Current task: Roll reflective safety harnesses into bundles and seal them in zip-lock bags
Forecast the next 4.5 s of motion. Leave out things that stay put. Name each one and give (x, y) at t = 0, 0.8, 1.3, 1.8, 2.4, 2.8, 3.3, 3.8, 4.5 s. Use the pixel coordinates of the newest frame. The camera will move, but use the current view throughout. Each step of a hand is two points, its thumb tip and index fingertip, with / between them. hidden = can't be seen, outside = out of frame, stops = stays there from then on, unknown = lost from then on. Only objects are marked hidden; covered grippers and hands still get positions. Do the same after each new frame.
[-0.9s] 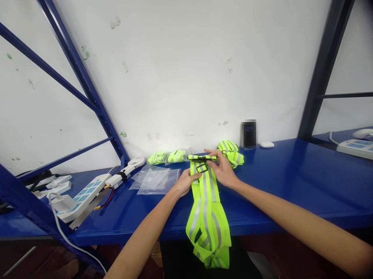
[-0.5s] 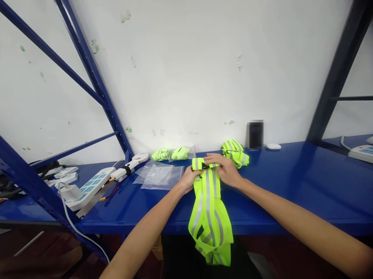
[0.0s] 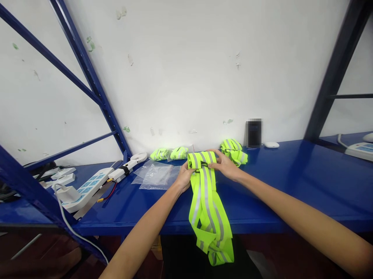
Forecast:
neon yellow reflective harness: (208, 205) (208, 206) (210, 208) (214, 209) (212, 207) (213, 207) (214, 204) (211, 192) (205, 182)
left hand: (202, 168)/(199, 161) (205, 170)/(203, 165) (204, 166)/(205, 164) (201, 164)/(204, 160) (202, 171)/(197, 157) (199, 170)/(195, 157) (194, 166)/(195, 153) (201, 165)/(200, 158) (197, 163)/(195, 156)
right hand: (207, 165)/(206, 151) (210, 167)/(209, 156) (213, 166)/(204, 154) (211, 166)/(204, 160) (208, 169)/(204, 158) (211, 156)/(203, 156) (210, 163)/(206, 159) (213, 164)/(210, 149) (209, 170)/(210, 148)

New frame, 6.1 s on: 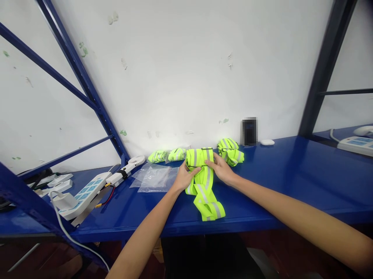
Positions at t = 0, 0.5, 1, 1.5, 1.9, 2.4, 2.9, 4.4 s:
neon yellow reflective harness: (203, 181) (202, 178) (199, 177) (198, 167) (199, 168) (198, 170) (201, 169) (204, 166)
left hand: (201, 169)/(197, 160) (193, 161)/(200, 161) (193, 165)/(184, 152) (196, 165)/(195, 157) (199, 167)/(199, 159) (192, 163)/(198, 159) (191, 161)/(199, 160) (191, 162)/(190, 156)

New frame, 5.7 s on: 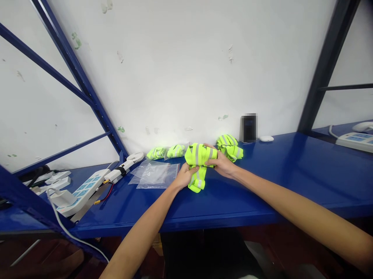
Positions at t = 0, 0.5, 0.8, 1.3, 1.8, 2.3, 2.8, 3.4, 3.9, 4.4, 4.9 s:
left hand: (202, 167)/(202, 161) (202, 166)/(190, 149) (204, 167)/(188, 147) (203, 172)/(189, 149) (205, 174)/(196, 152) (205, 171)/(195, 147) (206, 167)/(203, 158) (203, 168)/(203, 162) (191, 157)/(195, 155) (189, 158)/(183, 148) (190, 159)/(185, 147)
right hand: (206, 163)/(203, 147) (207, 161)/(205, 144) (207, 163)/(203, 148) (206, 164)/(203, 154) (202, 162)/(201, 151) (201, 160)/(201, 154) (206, 154)/(205, 149) (203, 160)/(202, 149) (205, 169)/(197, 162) (208, 156)/(205, 141) (203, 169)/(202, 143)

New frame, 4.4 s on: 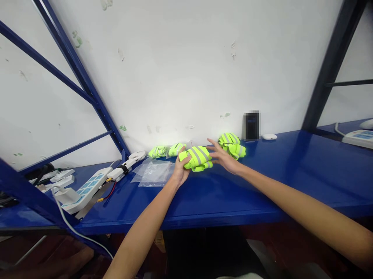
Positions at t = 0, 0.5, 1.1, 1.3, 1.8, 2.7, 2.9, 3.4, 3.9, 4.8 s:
neon yellow reflective harness: (196, 158) (198, 158) (199, 159) (198, 162) (204, 166) (199, 158) (201, 162) (202, 163) (206, 159) (203, 161)
clear zip-lock bag: (158, 174) (158, 174) (158, 174) (158, 174) (158, 174) (176, 169) (173, 168) (172, 168) (177, 163) (179, 164)
left hand: (191, 156)/(184, 146) (192, 157)/(186, 145) (196, 159)/(191, 148) (195, 159)/(193, 149) (200, 161)/(206, 159) (188, 159)/(188, 168) (190, 159)/(188, 168) (193, 160)/(191, 166) (205, 175)/(201, 161) (203, 174)/(195, 149)
right hand: (210, 154)/(207, 139) (204, 167)/(204, 141) (204, 163)/(200, 148) (203, 170)/(196, 160) (205, 158)/(207, 163) (203, 145)/(203, 152) (203, 149)/(204, 156) (203, 149)/(205, 157) (209, 146)/(210, 152) (204, 149)/(205, 154)

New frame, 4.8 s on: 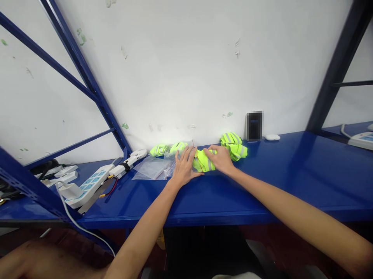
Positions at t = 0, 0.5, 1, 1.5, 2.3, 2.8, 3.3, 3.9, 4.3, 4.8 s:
neon yellow reflective harness: (204, 160) (203, 164) (204, 162) (200, 160) (190, 163) (187, 162) (192, 184) (194, 190) (197, 189) (198, 186)
clear zip-lock bag: (180, 163) (181, 167) (183, 166) (182, 165) (187, 163) (191, 162) (194, 182) (193, 189) (195, 188) (196, 186)
left hand: (204, 173)/(196, 148) (205, 178)/(199, 152) (209, 173)/(205, 151) (204, 170)/(197, 148) (204, 172)/(203, 152) (211, 169)/(218, 155) (207, 160)/(210, 160) (195, 164)/(194, 165) (194, 167)/(191, 163) (196, 162)/(193, 156)
right hand: (205, 149)/(206, 154) (202, 154)/(203, 158) (206, 149)/(203, 152) (200, 157)/(203, 153) (198, 161)/(195, 159) (202, 161)/(196, 160) (199, 170)/(196, 168) (200, 160)/(203, 166) (200, 165)/(201, 167) (202, 164)/(202, 166)

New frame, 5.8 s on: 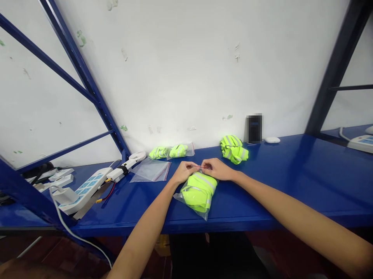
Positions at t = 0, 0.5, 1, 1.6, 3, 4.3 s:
neon yellow reflective harness: (199, 192) (199, 191) (198, 190) (199, 191) (197, 190) (197, 146)
clear zip-lock bag: (198, 191) (198, 191) (198, 190) (198, 191) (196, 189) (199, 145)
left hand: (201, 168)/(201, 170) (201, 168)/(201, 169) (200, 167)/(201, 168) (200, 167)/(200, 169) (199, 168)/(199, 169) (182, 152)/(191, 156)
right hand: (202, 170)/(203, 172) (201, 169)/(203, 171) (201, 166)/(204, 172) (201, 166)/(203, 172) (202, 169)/(205, 171) (218, 144)/(217, 140)

